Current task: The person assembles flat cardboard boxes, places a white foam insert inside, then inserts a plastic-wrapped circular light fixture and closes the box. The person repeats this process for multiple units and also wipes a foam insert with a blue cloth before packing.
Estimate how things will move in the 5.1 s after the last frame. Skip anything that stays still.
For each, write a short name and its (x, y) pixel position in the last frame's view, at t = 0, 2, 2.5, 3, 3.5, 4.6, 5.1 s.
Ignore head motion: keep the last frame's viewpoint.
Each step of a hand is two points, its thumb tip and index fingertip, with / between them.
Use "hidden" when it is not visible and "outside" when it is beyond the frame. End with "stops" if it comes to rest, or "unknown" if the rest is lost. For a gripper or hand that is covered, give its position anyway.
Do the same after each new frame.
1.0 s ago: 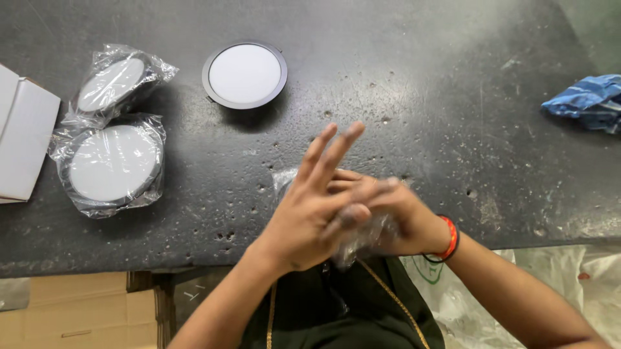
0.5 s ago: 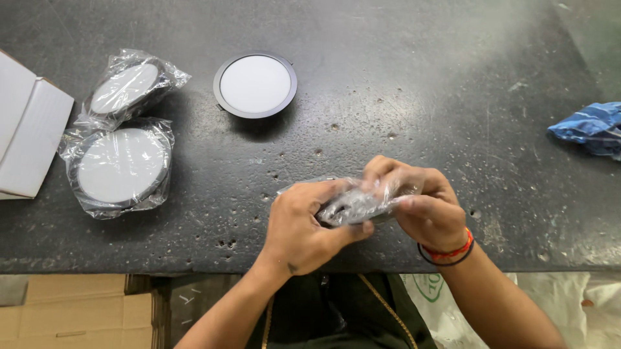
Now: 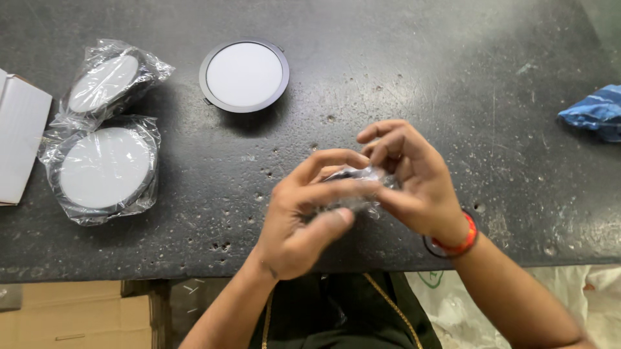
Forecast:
plastic-wrapped round light fixture: (354, 189) (98, 158) (98, 166) stops
clear plastic bag: hidden hidden hidden (345, 272) (260, 189) (258, 193) (260, 197)
clear plastic bag: hidden hidden hidden (398, 322) (385, 196) hidden hidden
left hand: (351, 211)/(375, 193) (159, 166)/(123, 149) (259, 258)/(242, 234) (334, 278)/(334, 263) (234, 220)/(197, 206) (342, 224)/(327, 191) (336, 216)/(325, 192)
right hand: (372, 190)/(376, 166) outside (340, 314)/(334, 306) (400, 223)/(394, 231) (500, 177)/(491, 183) (498, 282)/(500, 277) (582, 195)/(577, 196)

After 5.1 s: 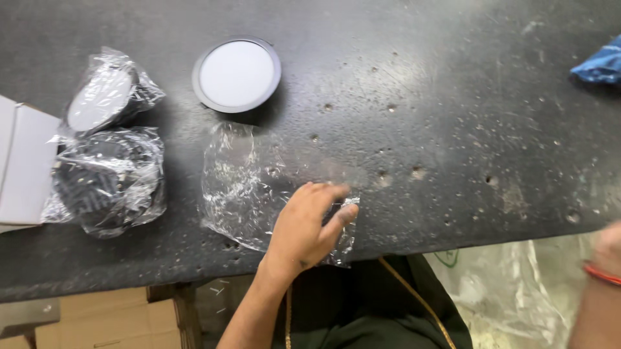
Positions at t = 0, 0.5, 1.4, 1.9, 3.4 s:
round black light fixture with white face: (237, 75) (240, 74) (448, 180) (416, 219) (379, 228)
clear plastic bag: (267, 194) (246, 226) (281, 148) (284, 197) (340, 192)
left hand: (345, 204)/(332, 182) (290, 219)/(278, 185) (353, 189)/(347, 166) (349, 180)/(340, 164) (429, 244)/(428, 210)
right hand: (606, 155)/(600, 157) (279, 96)/(251, 62) (506, 171)/(492, 168) (474, 203)/(462, 195) (434, 219)/(439, 203)

